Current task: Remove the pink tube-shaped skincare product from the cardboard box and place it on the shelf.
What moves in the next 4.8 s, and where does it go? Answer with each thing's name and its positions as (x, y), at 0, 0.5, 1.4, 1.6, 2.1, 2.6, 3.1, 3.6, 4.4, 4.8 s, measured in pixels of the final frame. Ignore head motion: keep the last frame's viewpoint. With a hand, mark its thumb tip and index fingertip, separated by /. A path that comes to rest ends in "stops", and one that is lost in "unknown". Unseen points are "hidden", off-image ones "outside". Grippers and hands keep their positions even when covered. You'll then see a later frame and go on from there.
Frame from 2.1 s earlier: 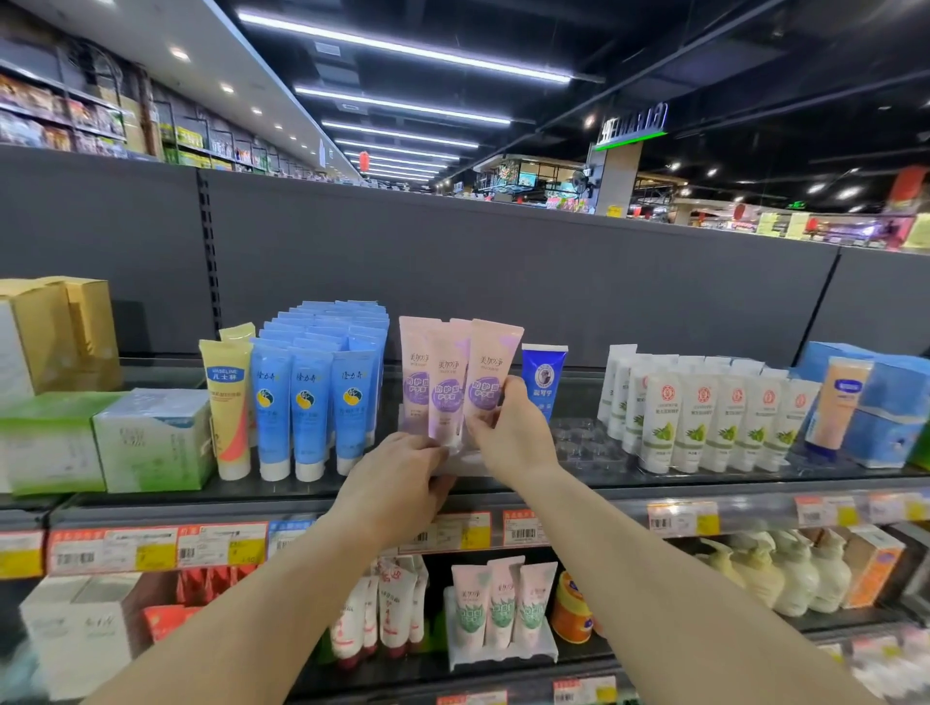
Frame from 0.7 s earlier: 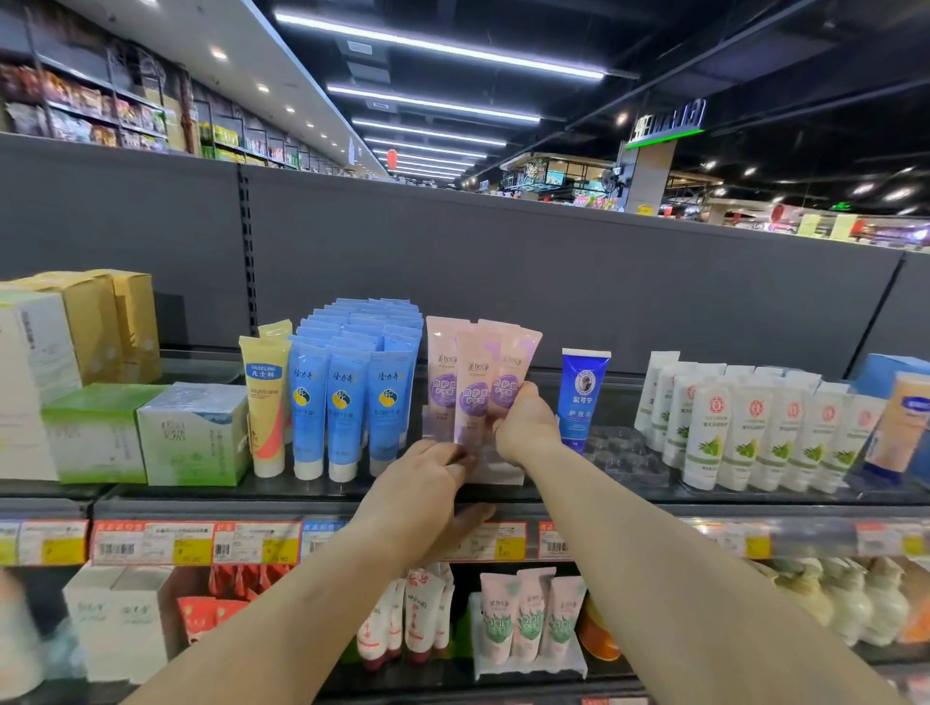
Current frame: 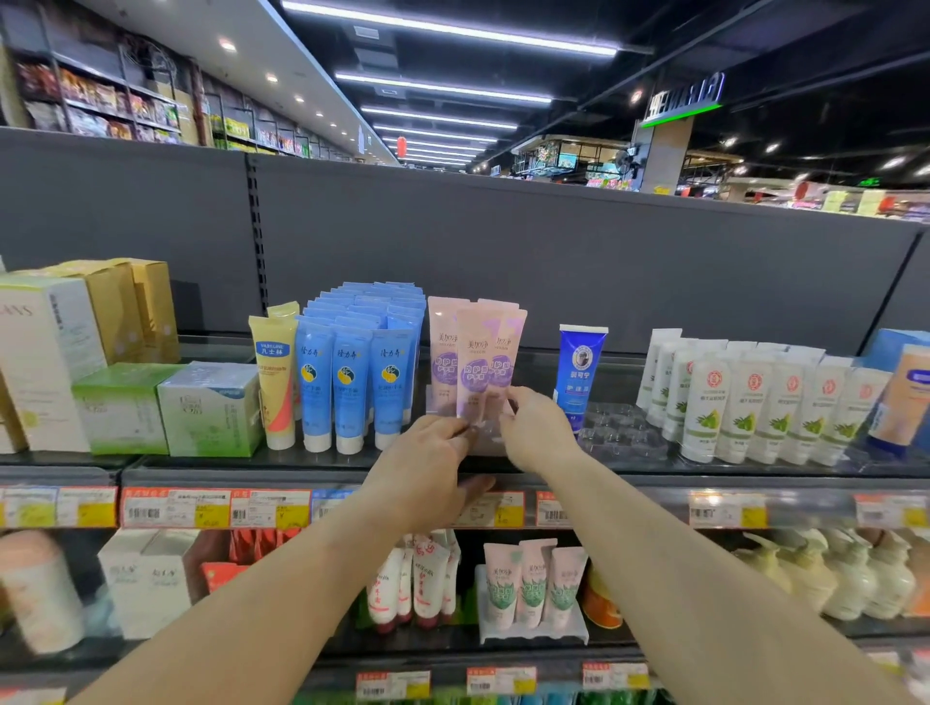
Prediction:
pink tube with purple label: hidden hidden outside outside outside outside outside outside (138, 511) (379, 410)
pink tube with purple label: hidden hidden outside outside outside outside outside outside (180, 529) (486, 373)
left hand: (495, 471)/(482, 417) (483, 448)/(485, 403) outside outside outside outside outside outside (111, 572)/(133, 537) (392, 449)/(392, 437)
right hand: (503, 408)/(499, 398) (493, 431)/(495, 423) outside outside outside outside outside outside (182, 558)/(202, 545) (472, 398)/(480, 381)

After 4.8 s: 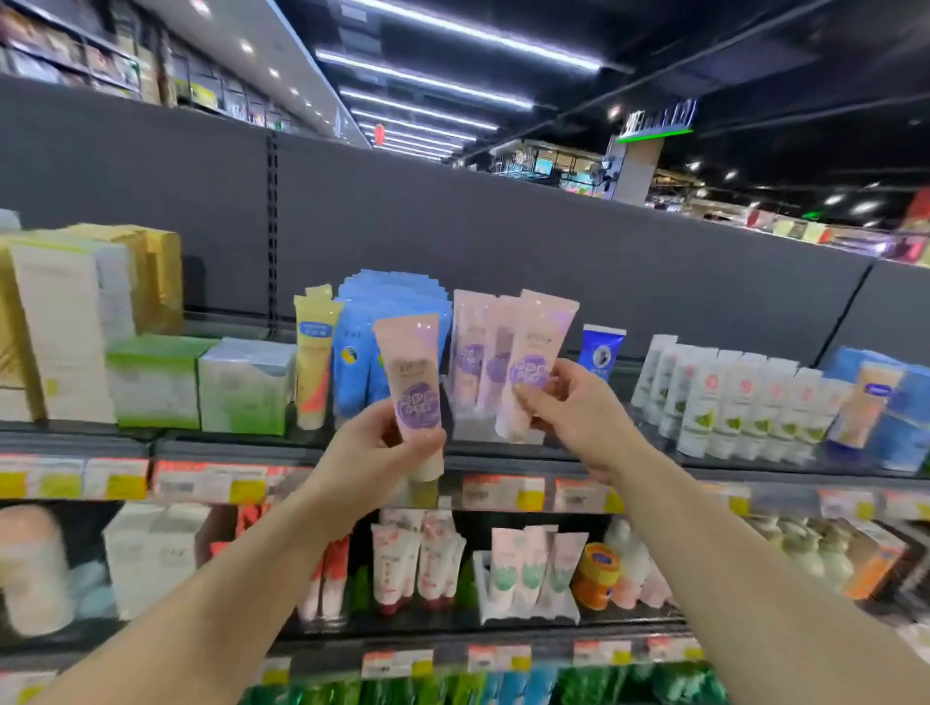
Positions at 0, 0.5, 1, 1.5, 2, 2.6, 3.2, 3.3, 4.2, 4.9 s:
pink tube with purple label: (416, 395) (431, 388) (436, 407) (479, 364) stops
pink tube with purple label: (532, 365) (495, 350) (507, 356) (527, 362) (535, 357) (536, 360) (530, 367) (530, 367) hidden hidden
left hand: (440, 431)/(438, 420) (460, 430)/(436, 402) (451, 446)/(440, 415) (507, 412)/(500, 391) (495, 456)/(495, 431) (496, 456)/(497, 430) (496, 456)/(496, 428) (495, 455)/(494, 431) outside outside
right hand: (511, 387)/(515, 372) (478, 369)/(492, 357) (485, 380)/(495, 373) (511, 373)/(511, 362) (527, 362)/(540, 356) (514, 385)/(535, 368) (513, 407)/(527, 393) (511, 409)/(525, 395) outside outside

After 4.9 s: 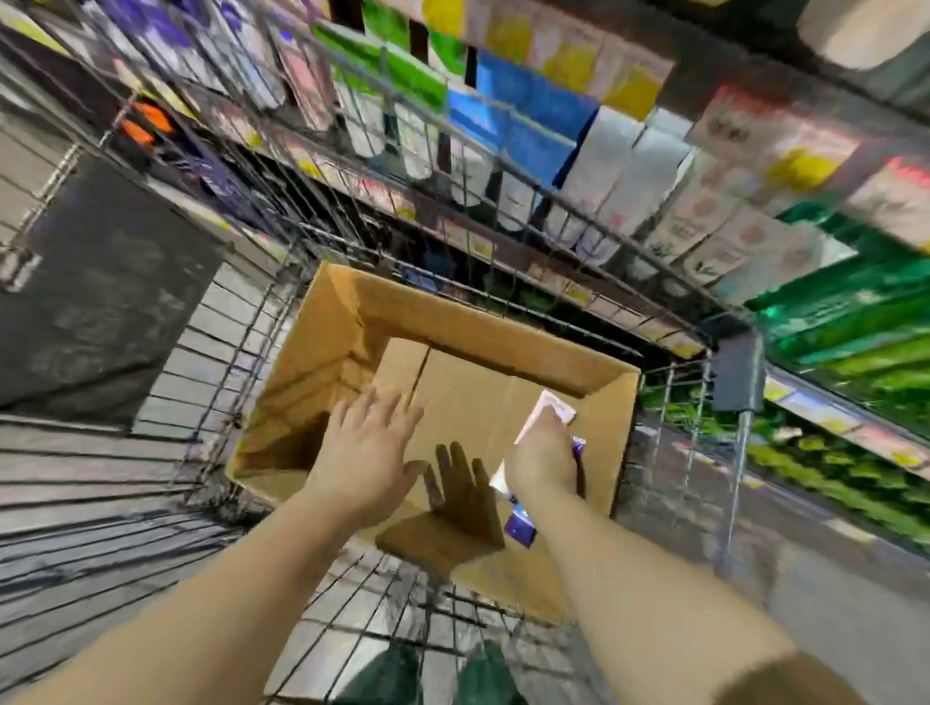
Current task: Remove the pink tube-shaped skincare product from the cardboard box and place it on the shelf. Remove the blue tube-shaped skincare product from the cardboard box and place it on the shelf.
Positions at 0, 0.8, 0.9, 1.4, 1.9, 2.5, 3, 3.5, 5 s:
pink tube with purple label: (529, 440) (465, 401) (448, 397) (397, 381) (394, 375) hidden hidden hidden hidden
dark blue tube: (529, 513) (529, 513) (529, 513) (536, 464) (493, 436) hidden hidden hidden hidden
left hand: (430, 449)/(424, 389) (477, 440)/(465, 396) (457, 434)/(449, 412) (413, 415)/(405, 401) (412, 410)/(407, 393) unknown
right hand: (530, 447)/(548, 414) (455, 413)/(444, 388) (474, 420)/(465, 394) (506, 497)/(527, 500) (474, 458)/(481, 437) unknown

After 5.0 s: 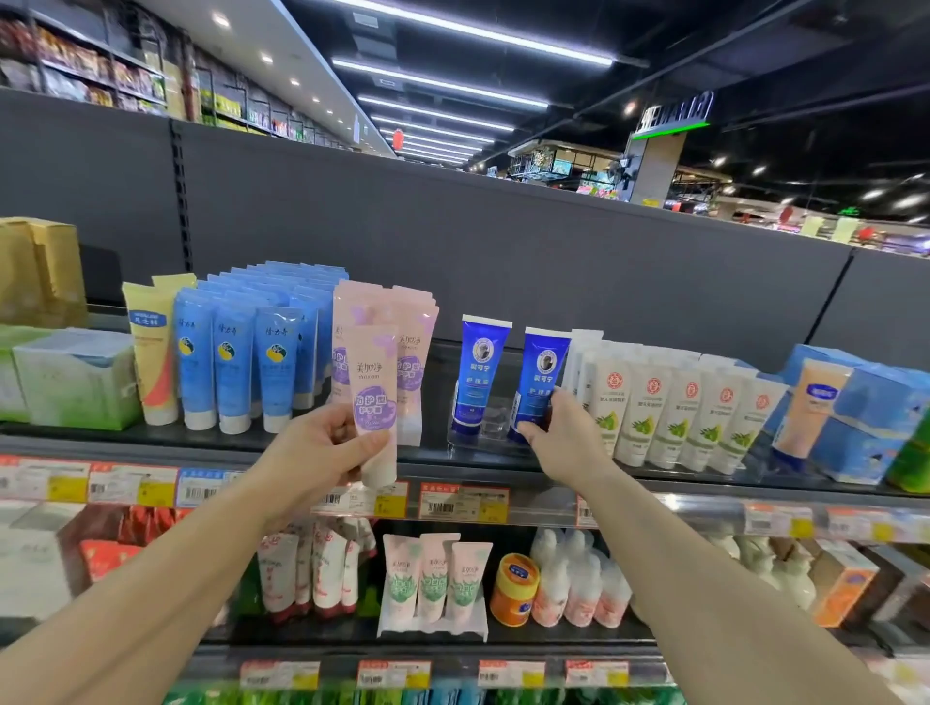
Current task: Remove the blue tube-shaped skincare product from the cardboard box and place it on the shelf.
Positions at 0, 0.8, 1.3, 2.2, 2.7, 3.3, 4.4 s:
pink tube with purple label: (373, 404) (350, 380) (399, 355) (370, 365) (376, 367) stops
left hand: (389, 432)/(391, 417) (369, 408)/(360, 389) (343, 396)/(363, 384) (334, 449)/(327, 438) (333, 457)/(324, 436) (332, 464)/(325, 432) (421, 479)/(416, 449)
right hand: (519, 421)/(536, 398) (490, 423)/(498, 410) (368, 395)/(380, 373) (358, 399)/(378, 380) (353, 392)/(393, 381) (367, 418)/(391, 410) (506, 453)/(508, 444)

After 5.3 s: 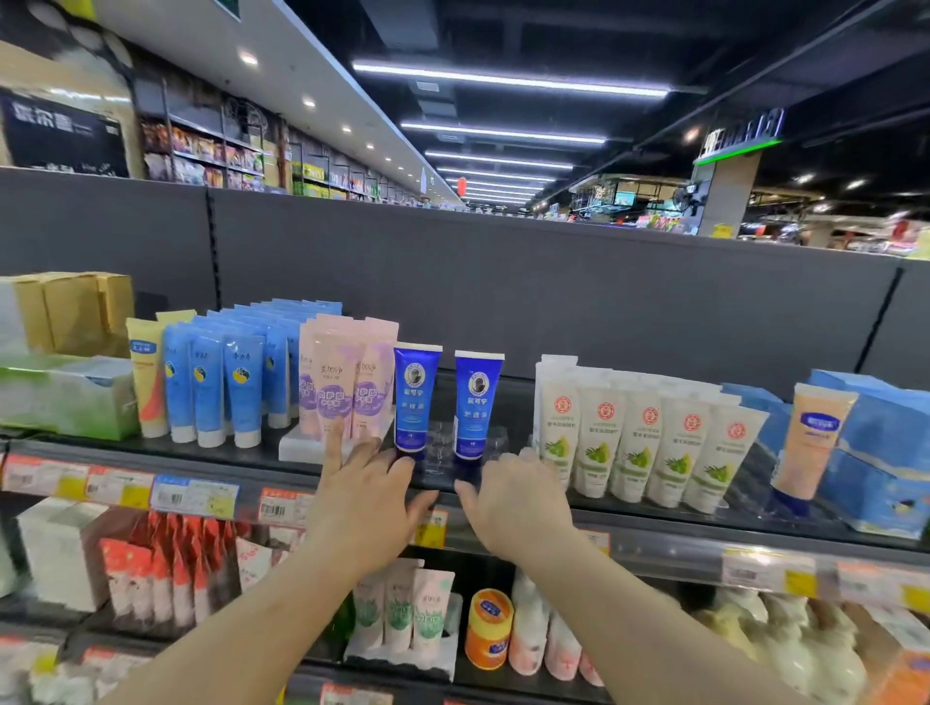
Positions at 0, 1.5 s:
left hand: (437, 486)/(415, 467) (583, 528)/(544, 498)
right hand: (458, 476)/(488, 479) (716, 522)/(712, 518)

